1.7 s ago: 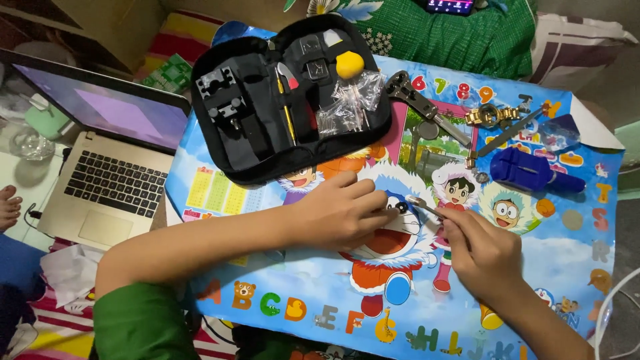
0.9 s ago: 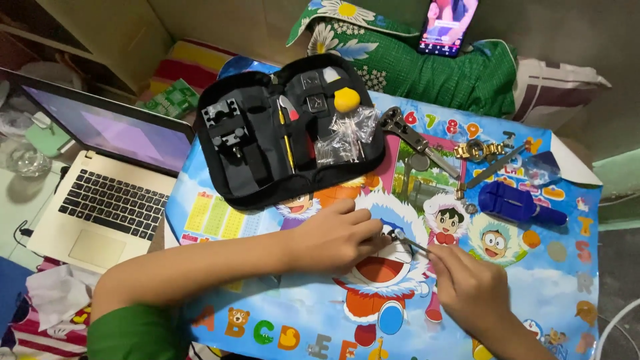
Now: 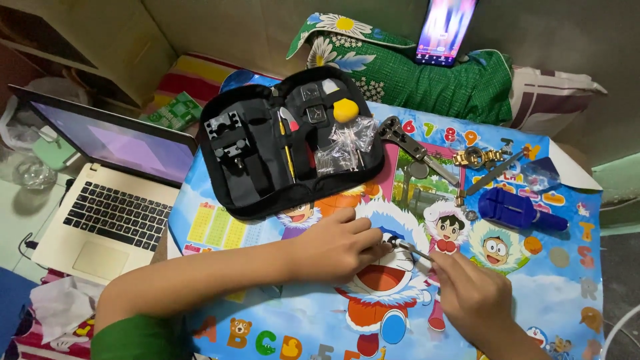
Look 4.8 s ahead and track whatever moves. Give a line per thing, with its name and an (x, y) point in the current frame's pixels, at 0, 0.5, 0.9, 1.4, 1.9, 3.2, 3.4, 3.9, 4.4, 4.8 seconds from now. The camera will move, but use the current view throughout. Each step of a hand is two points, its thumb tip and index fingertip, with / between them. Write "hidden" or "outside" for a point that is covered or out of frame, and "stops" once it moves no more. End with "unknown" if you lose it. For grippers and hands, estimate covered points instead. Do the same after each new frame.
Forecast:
small metal watch hammer: (423, 255) (422, 255) (421, 255) (422, 253) (423, 256) (427, 237) (426, 249) (426, 245) (427, 248) (430, 249)
right hand: (435, 267)/(430, 255) (434, 264)/(434, 261) (435, 264)/(433, 257) (432, 263)/(427, 252) (438, 263)/(434, 260) (444, 260)/(432, 239) (457, 265)/(432, 244) (450, 258)/(435, 242) stops

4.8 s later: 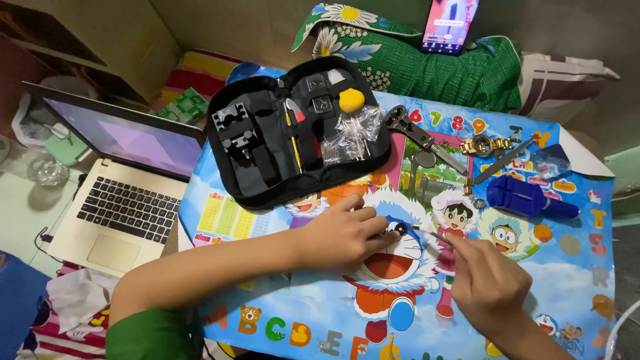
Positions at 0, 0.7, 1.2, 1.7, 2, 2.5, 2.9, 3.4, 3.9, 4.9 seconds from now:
right hand: (456, 246)/(445, 233) (450, 248)/(440, 234) (457, 240)/(440, 230) (460, 245)/(440, 231) (450, 240)/(443, 229) (444, 237)/(440, 227) (449, 237)/(443, 226) (449, 239)/(441, 228) (451, 240)/(445, 229) (467, 243)/(444, 225)

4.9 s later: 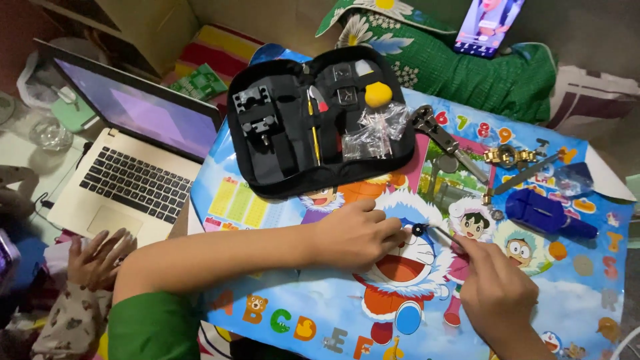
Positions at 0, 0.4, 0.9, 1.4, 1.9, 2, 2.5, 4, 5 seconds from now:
small metal watch hammer: (449, 237) (470, 229) (459, 245) (452, 248) (463, 254) (458, 259) (453, 261) (443, 244) (443, 246)
small round black watch part: (418, 230) (419, 263) (420, 315) (427, 285) (433, 259) (433, 260) (431, 256) (412, 232) (412, 230)
left hand: (395, 241)/(407, 231) (393, 244)/(411, 230) (392, 302)/(420, 294) (390, 309)/(432, 289) (399, 301)/(430, 270) (401, 302)/(430, 270) (400, 290)/(418, 268) (401, 268)/(409, 240) (401, 272)/(412, 236)
right hand: (480, 255)/(460, 235) (485, 245)/(475, 232) (472, 251)/(466, 243) (469, 254)/(461, 248) (484, 263)/(470, 253) (479, 268)/(464, 258) (459, 269)/(458, 259) (455, 251)/(452, 241) (453, 250)/(450, 242)

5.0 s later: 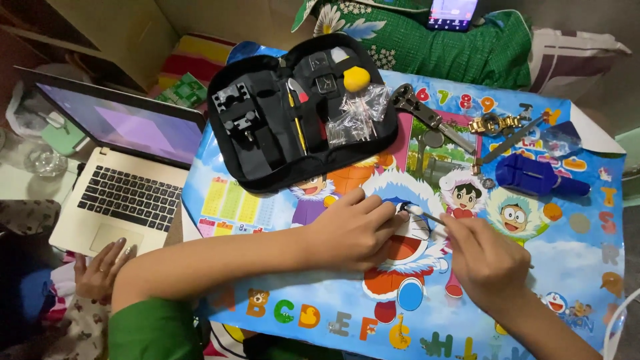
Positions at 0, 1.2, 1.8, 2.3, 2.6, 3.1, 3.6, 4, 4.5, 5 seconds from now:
small metal watch hammer: (436, 219) (435, 218) (436, 214) (436, 213) (439, 219) (443, 217) (440, 214) (438, 212) (443, 206) (437, 213)
left hand: (396, 249)/(404, 213) (395, 262)/(396, 213) (395, 262)/(400, 211) (397, 263)/(401, 214) (398, 263)/(401, 216) (391, 236)/(380, 224) (393, 249)/(394, 213) (391, 246)/(393, 213) (394, 253)/(397, 211) (394, 258)/(401, 209)
right hand: (446, 222)/(442, 214) (449, 227)/(445, 209) (454, 221)/(444, 206) (457, 223)/(442, 205) (461, 225)/(449, 212) (468, 221)/(450, 209) (462, 220)/(449, 205) (465, 220)/(450, 203) (459, 222)/(451, 205) (459, 226)/(441, 207)

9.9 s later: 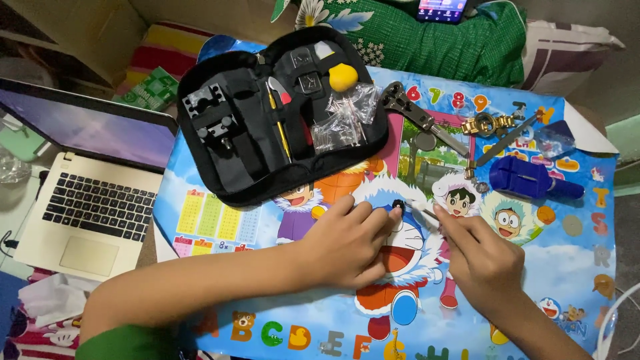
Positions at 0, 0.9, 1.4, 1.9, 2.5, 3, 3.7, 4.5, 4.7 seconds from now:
small metal watch hammer: (432, 215) (468, 154) outside (455, 42) (446, 111) outside (446, 130) (423, 219) (425, 219)
left hand: (388, 263)/(398, 209) (383, 260)/(400, 209) (383, 260)/(399, 211) (383, 261)/(401, 211) (384, 259)/(402, 210) (386, 265)/(403, 212) (379, 257)/(399, 213) (380, 254)/(393, 227) (381, 252)/(394, 224)
right hand: (456, 227)/(440, 208) (483, 170)/(484, 159) (506, 3)/outside outside (472, 103)/(457, 99) outside (472, 137)/(455, 119) (450, 224)/(431, 215) (455, 224)/(434, 215)

